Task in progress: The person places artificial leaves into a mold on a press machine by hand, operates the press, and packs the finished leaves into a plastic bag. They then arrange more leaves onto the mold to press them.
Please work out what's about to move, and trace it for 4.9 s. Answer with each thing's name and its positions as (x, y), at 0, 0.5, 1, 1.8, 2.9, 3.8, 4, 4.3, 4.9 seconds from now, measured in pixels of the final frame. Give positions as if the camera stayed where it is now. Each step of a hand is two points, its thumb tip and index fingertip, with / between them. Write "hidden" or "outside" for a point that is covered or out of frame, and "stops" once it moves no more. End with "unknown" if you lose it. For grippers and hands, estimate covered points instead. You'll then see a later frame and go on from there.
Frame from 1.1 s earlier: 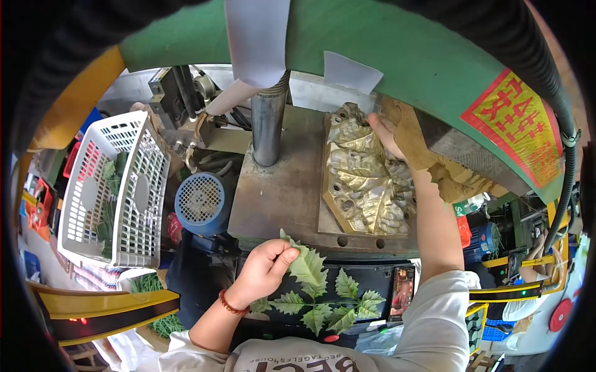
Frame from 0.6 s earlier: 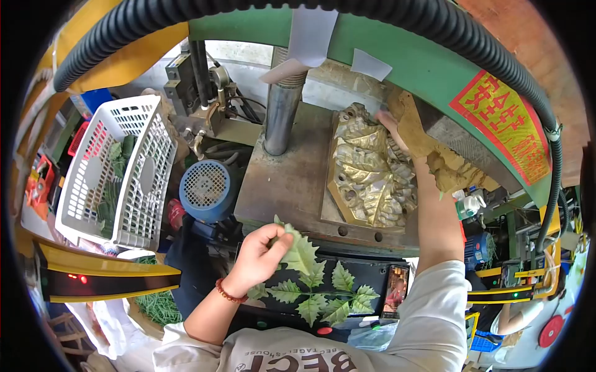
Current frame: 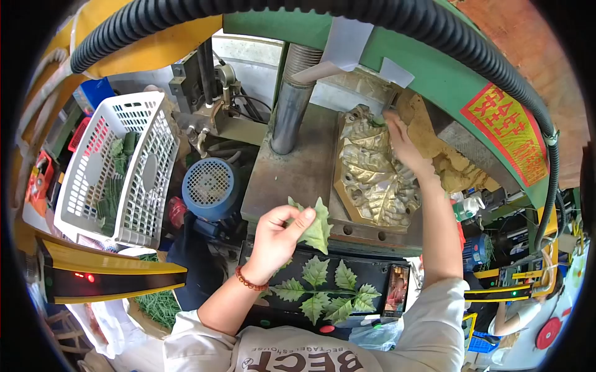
stack of green artificial leaves: (315, 226) (303, 232) (303, 222) (305, 250) (306, 248) (344, 286) (345, 294) (343, 293) (344, 231)
green artificial leaf: hidden hidden (383, 162) (363, 144) (366, 171) stops
left hand: (306, 214)/(303, 225) (295, 221)/(293, 232) (294, 215)/(295, 224) (297, 238)/(291, 243) (303, 244)/(301, 222) (340, 276)/(336, 274) (339, 282)/(334, 281) (344, 277)/(336, 279) (331, 227)/(331, 221)
right hand: (395, 132)/(393, 128) (383, 114)/(377, 122) (387, 155)/(386, 149) (371, 142)/(362, 133) (373, 159)/(372, 157) (355, 274)/(358, 269) (358, 278)/(360, 276) (364, 278)/(364, 275) (399, 138)/(408, 135)

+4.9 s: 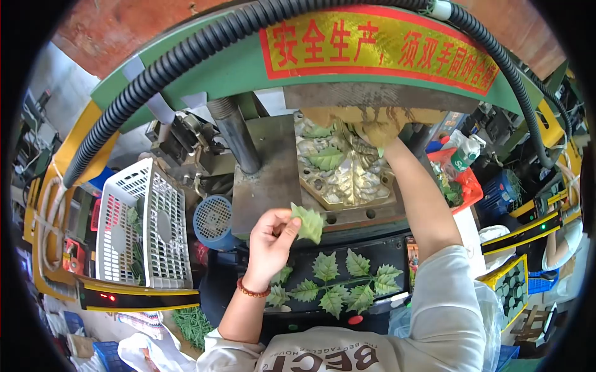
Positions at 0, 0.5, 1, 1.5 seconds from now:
stack of green artificial leaves: (308, 223) (297, 252) (310, 244) (322, 282)
green artificial leaf: (381, 150) (373, 150) (368, 156) (368, 156)
left hand: (294, 223)/(292, 218) (304, 236)/(297, 216) (307, 242)/(293, 218) (307, 261)/(309, 247)
right hand: (358, 112)/(367, 105) (371, 148)/(374, 149) (334, 214)/(335, 194) (327, 265)/(328, 263)

